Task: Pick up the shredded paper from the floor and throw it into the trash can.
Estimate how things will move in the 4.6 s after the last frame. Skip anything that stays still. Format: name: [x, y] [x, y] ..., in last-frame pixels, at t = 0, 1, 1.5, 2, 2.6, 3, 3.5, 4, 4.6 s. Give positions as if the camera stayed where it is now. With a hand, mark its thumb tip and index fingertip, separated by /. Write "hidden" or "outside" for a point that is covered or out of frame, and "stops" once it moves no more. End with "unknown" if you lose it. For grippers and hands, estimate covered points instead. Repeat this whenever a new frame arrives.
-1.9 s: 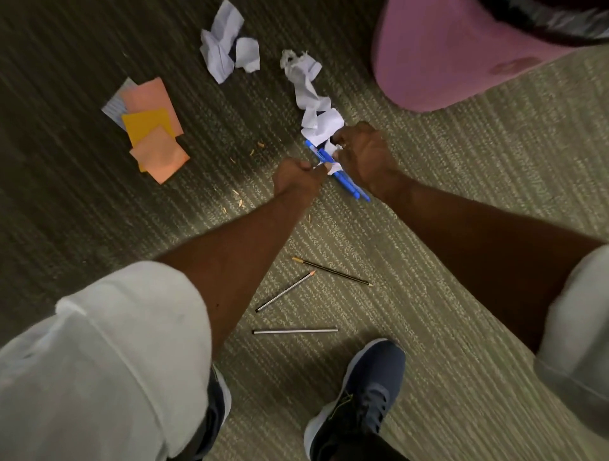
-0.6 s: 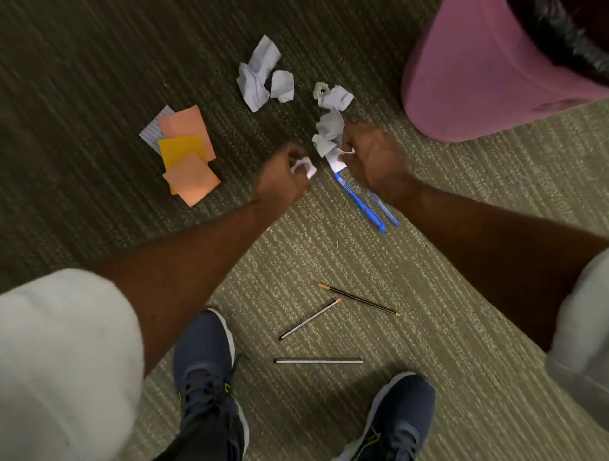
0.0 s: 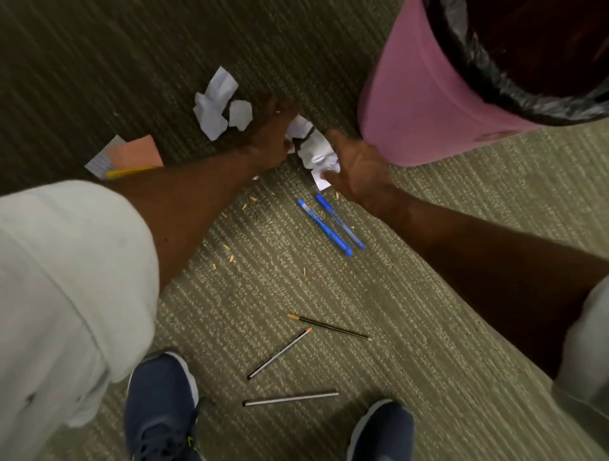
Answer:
large crumpled white paper: [319, 156] [358, 119] outside outside hidden hidden hidden hidden hidden
crumpled white paper scrap: [299, 126] [325, 76] outside hidden hidden hidden hidden hidden hidden
long crumpled white paper: [214, 104] [214, 104] [214, 104] [214, 104] [214, 104] [214, 104] [228, 98] [220, 124] [237, 117]
curled white paper scrap: [241, 114] [241, 114] [241, 114] [241, 114] [241, 114] [241, 114] [241, 114] [234, 122] [274, 105]
small white paper scrap: hidden hidden hidden hidden hidden [238, 157] [237, 169] [252, 153] [279, 124]
left hand: [291, 141]/[297, 105] [317, 71]/[333, 66] outside outside [307, 140]/[276, 86] [215, 159]/[201, 136] [228, 118]/[214, 62] [224, 116]/[217, 109] [253, 133]/[241, 129]
right hand: [325, 171]/[328, 135] [393, 138]/[389, 123] outside outside [406, 116]/[409, 53] [274, 186]/[265, 148] [246, 172]/[228, 155] [241, 138]/[235, 131] [282, 131]/[273, 118]

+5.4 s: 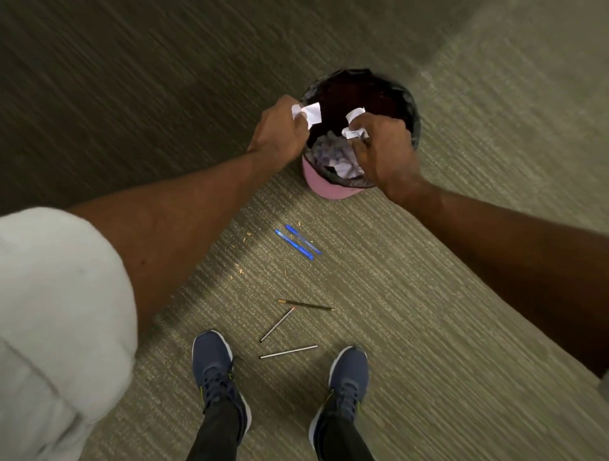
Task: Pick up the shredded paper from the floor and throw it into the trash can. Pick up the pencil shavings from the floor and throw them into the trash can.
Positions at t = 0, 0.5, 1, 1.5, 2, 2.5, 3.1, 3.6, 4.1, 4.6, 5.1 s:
long crumpled white paper: [308, 114] [353, 149] hidden hidden hidden hidden hidden hidden hidden hidden hidden
pencil shavings: [240, 270] [240, 270] [240, 270] [240, 270] [240, 271] [236, 273] [228, 266] [247, 239] [247, 236] [245, 240] [238, 240]
left hand: [303, 114]/[296, 112] [360, 80]/[352, 109] [270, 181]/[264, 175] [217, 273]/[220, 267] [235, 279]/[229, 282] [231, 279]/[229, 288] [220, 269]/[223, 271] [228, 255]/[230, 258] [232, 247]/[233, 250] [228, 247]/[227, 249] [234, 268]/[236, 260]
right hand: [356, 138]/[353, 129] [400, 143]/[396, 117] [337, 188]/[328, 172] [259, 256]/[255, 244] [242, 275]/[241, 270] [239, 270]/[242, 265] [234, 264]/[233, 263] [252, 236]/[252, 231] [254, 231]/[251, 231] [247, 238]/[248, 236] [248, 238]/[239, 232]

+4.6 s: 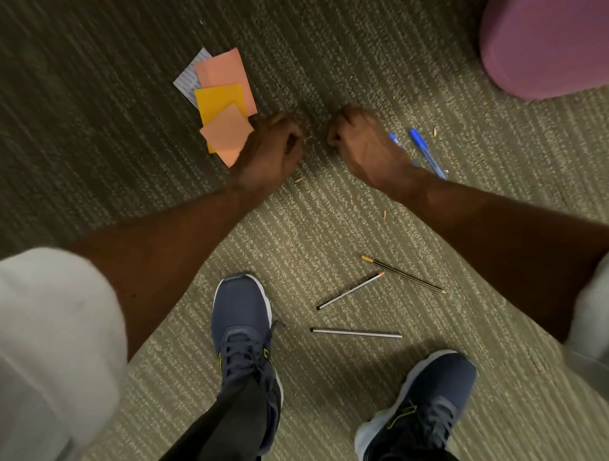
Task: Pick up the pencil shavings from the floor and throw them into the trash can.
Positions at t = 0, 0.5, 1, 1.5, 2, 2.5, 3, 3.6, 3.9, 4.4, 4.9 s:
pencil shavings: [330, 141] [318, 137] hidden hidden hidden hidden hidden hidden hidden hidden hidden
left hand: [302, 144]/[298, 147] [304, 185]/[308, 173] [299, 181]/[302, 189] [316, 180]/[311, 179] [308, 155]/[303, 152] [313, 141]/[305, 135] [310, 136]/[314, 142] [299, 176]/[296, 174] [305, 190]/[302, 187] [451, 97]/[457, 90] unknown
right hand: [336, 136]/[335, 134] [338, 135]/[326, 121] [410, 213]/[407, 209] [393, 214]/[393, 213] [416, 185]/[414, 181] [441, 138]/[438, 136] [396, 210]/[397, 217] [385, 221]/[387, 226] [382, 223]/[388, 224] outside unknown

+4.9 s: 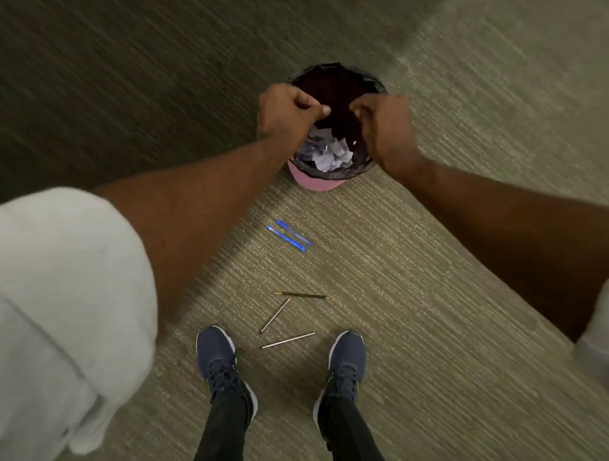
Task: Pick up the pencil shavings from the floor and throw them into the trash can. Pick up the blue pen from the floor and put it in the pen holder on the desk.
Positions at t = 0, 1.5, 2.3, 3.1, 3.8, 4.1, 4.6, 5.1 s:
solid blue pen: [285, 238] [282, 236] [177, 239] hidden hidden hidden hidden hidden
translucent blue pen: [294, 233] [288, 231] [198, 237] hidden hidden hidden hidden hidden
left hand: [328, 107]/[320, 107] [289, 237]/[281, 241] [203, 245]/[180, 236] unknown
right hand: [367, 111]/[353, 107] [298, 241]/[298, 233] [220, 250]/[207, 242] unknown

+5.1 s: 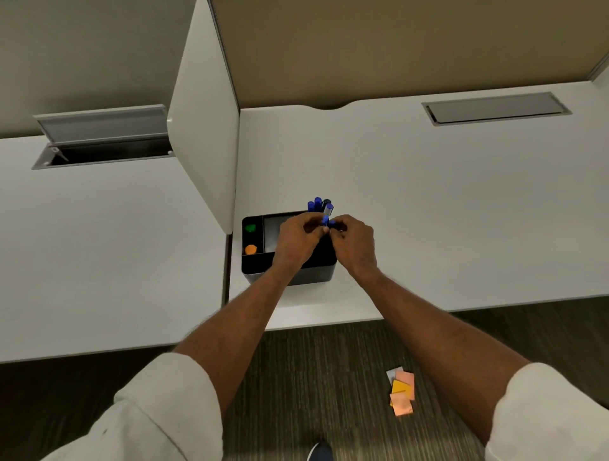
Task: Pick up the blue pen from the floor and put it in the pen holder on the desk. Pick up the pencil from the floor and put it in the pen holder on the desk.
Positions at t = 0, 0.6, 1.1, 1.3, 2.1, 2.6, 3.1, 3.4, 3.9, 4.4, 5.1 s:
left hand: [326, 230]/[325, 216] [335, 231]/[326, 214] [411, 287]/[394, 254] [485, 344]/[462, 297] outside outside outside outside outside outside outside
right hand: [335, 228]/[333, 222] [363, 249]/[370, 227] [469, 295]/[477, 265] [560, 359]/[568, 322] outside outside outside outside outside outside outside

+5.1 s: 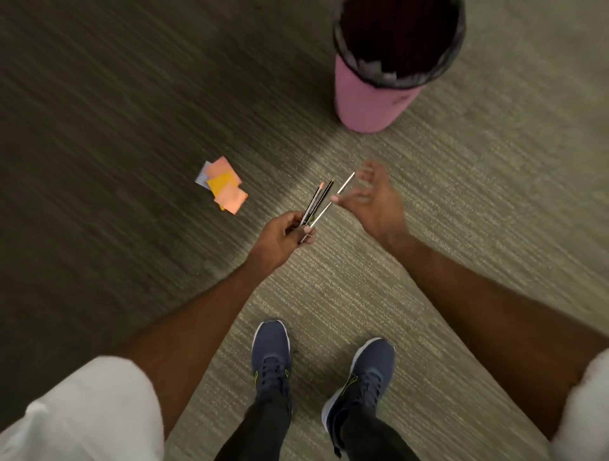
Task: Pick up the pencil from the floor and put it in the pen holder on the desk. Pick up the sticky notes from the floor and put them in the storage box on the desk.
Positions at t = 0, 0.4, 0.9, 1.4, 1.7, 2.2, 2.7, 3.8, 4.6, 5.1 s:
three pencils: [319, 206] [235, 126] hidden hidden hidden hidden hidden hidden hidden hidden
left hand: [308, 231]/[311, 225] [238, 167]/[244, 155] unknown
right hand: [331, 201]/[359, 165] [230, 88]/[238, 83] unknown

